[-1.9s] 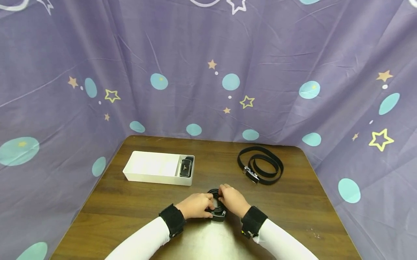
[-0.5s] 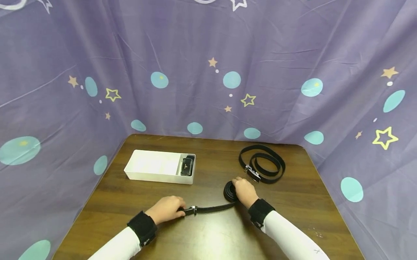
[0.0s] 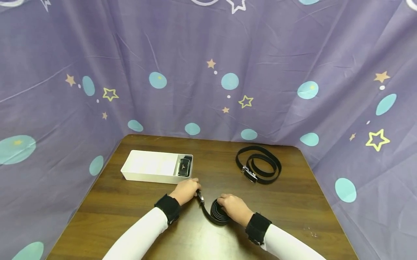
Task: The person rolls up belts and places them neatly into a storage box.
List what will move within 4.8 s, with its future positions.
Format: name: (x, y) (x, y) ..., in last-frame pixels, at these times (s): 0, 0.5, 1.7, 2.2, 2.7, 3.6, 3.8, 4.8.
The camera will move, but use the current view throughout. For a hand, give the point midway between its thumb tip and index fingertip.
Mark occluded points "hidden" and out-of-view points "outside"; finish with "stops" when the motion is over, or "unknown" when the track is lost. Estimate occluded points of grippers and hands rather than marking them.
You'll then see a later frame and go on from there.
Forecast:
coiled black belt with silver buckle: (218, 212) (219, 212) (222, 211) (222, 211) (223, 215) (213, 198) stops
left hand: (202, 196) (211, 196) (219, 206) (222, 200) (229, 213) (210, 195) (212, 196) (216, 209)
right hand: (224, 208) (225, 207) (226, 199) (220, 194) (221, 194) (235, 212) (227, 218) (220, 212)

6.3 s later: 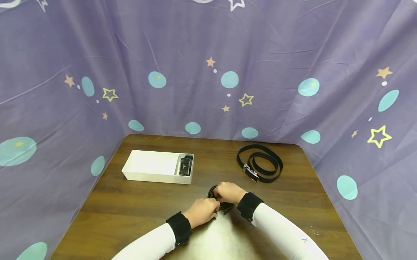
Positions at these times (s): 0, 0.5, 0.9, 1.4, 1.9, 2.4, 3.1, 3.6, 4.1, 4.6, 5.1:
coiled black belt with silver buckle: (220, 200) (221, 195) (221, 198) (223, 199) (224, 198) (218, 206) (222, 205) (223, 205) (212, 190) (223, 198) (220, 199)
left hand: (220, 214) (220, 206) (211, 199) (219, 198) (228, 206) (220, 210) (222, 214) (223, 215) (210, 195) (224, 205) (218, 214)
right hand: (223, 201) (221, 201) (224, 187) (215, 181) (217, 183) (231, 182) (232, 182) (234, 182) (249, 202) (217, 218) (223, 210)

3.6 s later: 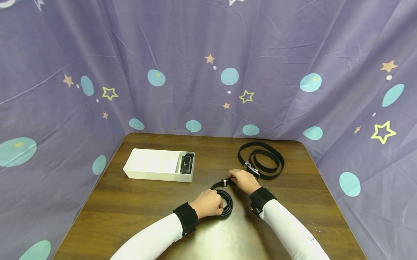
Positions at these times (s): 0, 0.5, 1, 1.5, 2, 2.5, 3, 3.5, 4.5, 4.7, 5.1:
coiled black belt with silver buckle: (224, 203) (213, 189) (224, 196) (221, 197) (220, 199) (218, 196) (234, 188) (220, 206) stops
left hand: (224, 213) (211, 193) (225, 203) (219, 212) (221, 210) (221, 220) (201, 238) (195, 189) (219, 196) stops
right hand: (235, 180) (250, 200) (218, 216) (223, 208) (228, 203) (227, 198) (242, 184) (228, 210) (224, 210) stops

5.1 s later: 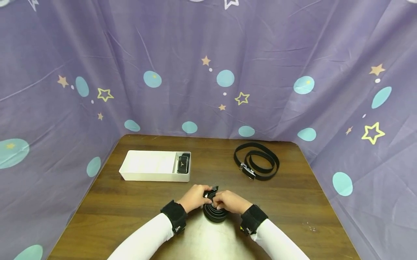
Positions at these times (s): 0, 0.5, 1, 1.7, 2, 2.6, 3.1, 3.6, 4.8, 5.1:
coiled black belt with silver buckle: (215, 207) (215, 209) (216, 209) (219, 206) (221, 207) (212, 205) (207, 199) (212, 198) (214, 202) (209, 195)
left hand: (215, 196) (216, 198) (216, 199) (219, 209) (220, 207) (211, 209) (207, 201) (213, 202) (215, 213) (215, 225)
right hand: (221, 211) (221, 211) (220, 210) (217, 190) (216, 190) (230, 186) (224, 218) (216, 214) (212, 197) (215, 190)

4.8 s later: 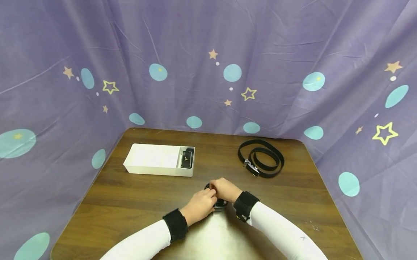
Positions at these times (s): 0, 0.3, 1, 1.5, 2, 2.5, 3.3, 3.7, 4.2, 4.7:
coiled black belt with silver buckle: (218, 199) (213, 191) (224, 196) (218, 207) (218, 207) (221, 207) (223, 207) (223, 208) (212, 199) (215, 197)
left hand: (218, 209) (218, 221) (177, 201) (215, 188) (221, 202) (225, 208) (224, 207) (222, 210) (212, 200) (215, 195)
right hand: (216, 194) (219, 187) (233, 193) (224, 210) (224, 205) (225, 200) (220, 191) (224, 187) (233, 192) (225, 205)

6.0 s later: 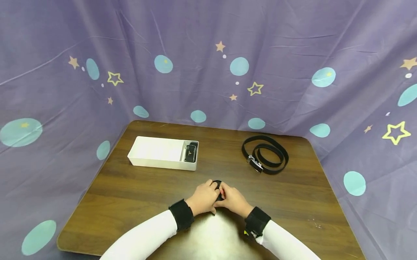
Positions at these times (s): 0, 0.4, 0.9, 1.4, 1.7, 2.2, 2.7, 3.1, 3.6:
coiled black belt with silver buckle: (218, 192) (220, 193) (215, 198) (177, 138) (175, 149) stops
left hand: (221, 204) (221, 202) (216, 205) (182, 141) (180, 151) (177, 145) (204, 159) (207, 189) (206, 193)
right hand: (221, 201) (230, 193) (244, 191) (241, 191) (240, 192) (240, 192) (241, 187) (241, 190) (257, 156)

